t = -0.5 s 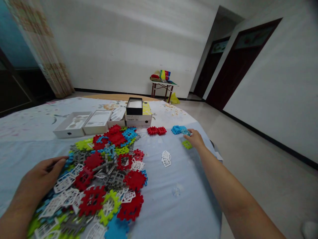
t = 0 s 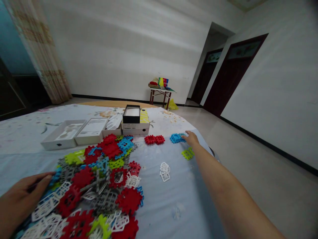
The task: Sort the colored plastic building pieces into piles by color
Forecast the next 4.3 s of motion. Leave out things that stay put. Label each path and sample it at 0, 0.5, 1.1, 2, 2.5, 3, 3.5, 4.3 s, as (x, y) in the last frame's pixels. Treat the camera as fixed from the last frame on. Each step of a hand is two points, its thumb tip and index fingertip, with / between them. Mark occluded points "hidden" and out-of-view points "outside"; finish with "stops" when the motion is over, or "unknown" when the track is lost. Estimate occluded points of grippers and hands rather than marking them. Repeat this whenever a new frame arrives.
blue brick-pattern tile: outside outside outside (125, 235) stops
lime green frame piece: (101, 229) (101, 229) (101, 229) (101, 212) (90, 207) stops
red tile with cutout: (78, 226) (78, 226) (78, 226) (82, 232) (81, 234) stops
red square tile: (129, 200) (129, 200) (129, 200) (144, 180) (138, 192) stops
red slotted tile: (126, 230) (126, 230) (126, 230) (157, 185) (156, 189) (157, 182) (141, 194) (141, 196)
right hand: (183, 136)/(186, 132) (177, 144)/(175, 142) (133, 189)/(131, 179) (118, 210)/(105, 197) (137, 166)/(134, 157) (159, 195)/(150, 176) (141, 195)/(135, 177) (144, 173)/(137, 167)

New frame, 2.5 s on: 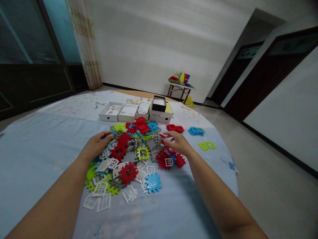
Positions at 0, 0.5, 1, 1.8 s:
red slotted tile: (178, 160) (178, 158) (166, 162) (164, 165)
right hand: (165, 141)/(162, 134) (178, 167)/(172, 152) (166, 161)/(162, 149) (167, 149)/(162, 144)

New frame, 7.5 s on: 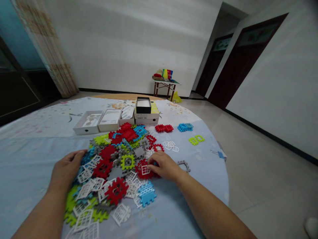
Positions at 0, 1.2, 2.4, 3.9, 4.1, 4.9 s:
small white window piece: (146, 170) (150, 179) stops
red square tile: (144, 169) (151, 158) (168, 127) stops
light blue frame piece: hidden (152, 165) (152, 165) (166, 140) (178, 134) (186, 126)
right hand: (148, 168)/(149, 166) (156, 159)/(151, 158) (175, 128)/(171, 126) (170, 142)/(170, 141) (181, 135)/(181, 133) (186, 124)/(186, 123)

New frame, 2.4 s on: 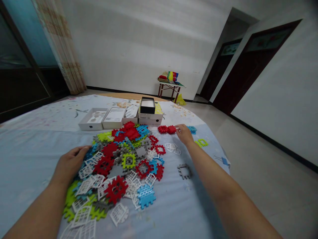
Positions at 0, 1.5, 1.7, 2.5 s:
light blue frame piece: (153, 167) (169, 142) (181, 137) (189, 129)
right hand: (178, 131)/(174, 128) (173, 144)/(173, 143) (184, 138)/(184, 136) (190, 127)/(189, 126)

